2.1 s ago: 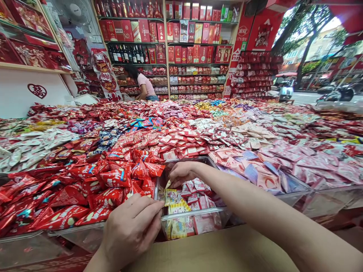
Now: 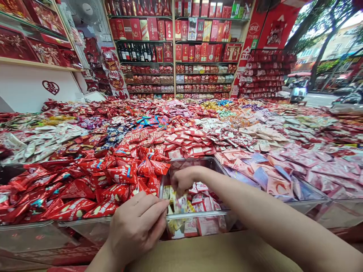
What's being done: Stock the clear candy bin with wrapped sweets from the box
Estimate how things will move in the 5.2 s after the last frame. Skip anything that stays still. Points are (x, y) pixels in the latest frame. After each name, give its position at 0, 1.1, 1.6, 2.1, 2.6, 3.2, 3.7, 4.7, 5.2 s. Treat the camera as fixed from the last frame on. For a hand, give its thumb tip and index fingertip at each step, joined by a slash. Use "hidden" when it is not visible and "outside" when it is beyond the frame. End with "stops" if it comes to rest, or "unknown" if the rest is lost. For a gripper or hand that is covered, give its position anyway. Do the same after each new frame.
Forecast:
yellow candy packet: hidden hidden hidden hidden hidden hidden (174, 171) (204, 206) (177, 180)
left hand: (162, 211)/(170, 204) (163, 211)/(171, 206) (164, 212)/(170, 206) (163, 212)/(170, 206) (163, 212)/(170, 206) (163, 213)/(170, 208) (161, 212)/(169, 208) (196, 167)/(191, 166) (182, 138)/(188, 131)

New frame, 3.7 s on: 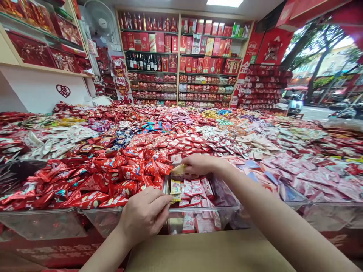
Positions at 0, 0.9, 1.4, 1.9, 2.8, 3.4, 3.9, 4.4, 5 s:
yellow candy packet: (178, 171) (204, 190) (180, 180) (173, 189) stops
left hand: (167, 204)/(173, 201) (197, 166)/(193, 166) (185, 144)/(191, 137) (192, 158)/(200, 152) (187, 159)/(197, 154) (177, 150)/(184, 140) (178, 156)/(187, 151) (181, 155)/(188, 156) (185, 160)/(190, 161)
right hand: (187, 172)/(186, 174) (200, 178)/(201, 178) (180, 173)/(182, 176) (186, 204)/(183, 202) unknown

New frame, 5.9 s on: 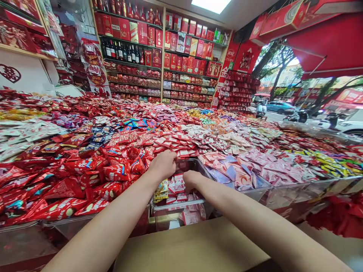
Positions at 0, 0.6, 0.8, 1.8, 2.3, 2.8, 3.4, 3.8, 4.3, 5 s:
pink and white candy packet: hidden hidden (186, 171) (179, 172) hidden hidden hidden hidden hidden hidden
pink and white candy packet: hidden hidden hidden hidden hidden hidden hidden (184, 193) (188, 158) (186, 154)
left hand: (173, 161)/(177, 162) (172, 162)/(177, 163) (173, 162)/(177, 161) (171, 151)/(174, 146) (173, 154)/(177, 154) (175, 156)/(177, 157) (175, 158)/(177, 158) (177, 155)/(184, 152) (186, 157)/(190, 153) (173, 152)/(182, 144)

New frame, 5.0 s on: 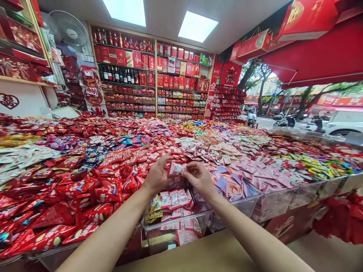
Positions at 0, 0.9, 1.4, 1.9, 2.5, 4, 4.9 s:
pink and white candy packet: (177, 170) (180, 180) hidden hidden hidden hidden hidden
left hand: (165, 169)/(173, 161) (172, 166)/(172, 166) (173, 172)/(176, 172) (175, 179)/(177, 182) (174, 177)/(180, 165) (171, 174)/(175, 169) (172, 179)/(177, 179)
right hand: (184, 174)/(187, 169) (179, 172)/(180, 173) (183, 190)/(180, 190) unknown

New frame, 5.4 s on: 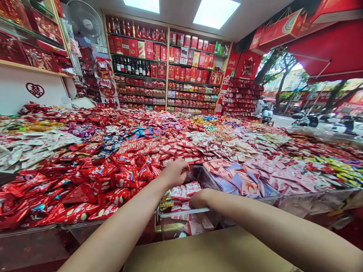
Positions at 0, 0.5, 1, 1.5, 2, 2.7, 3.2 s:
pink and white candy packet: hidden hidden hidden hidden hidden (187, 184) (186, 172)
left hand: (184, 171)/(189, 172) (183, 170)/(190, 171) (190, 170)/(194, 167) (187, 170)/(191, 170) (187, 174)/(191, 175) (188, 167)/(192, 168) (187, 160)/(189, 160)
right hand: (190, 207)/(192, 206) (204, 203)/(199, 202) (191, 181)/(195, 172) (196, 183)/(190, 181) unknown

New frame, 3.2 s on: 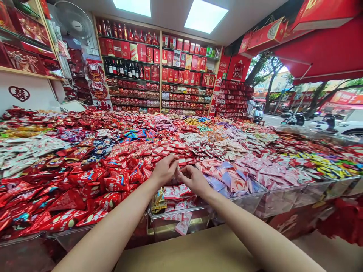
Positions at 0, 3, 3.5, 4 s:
left hand: (178, 162)/(181, 162) (176, 177)/(181, 177) stops

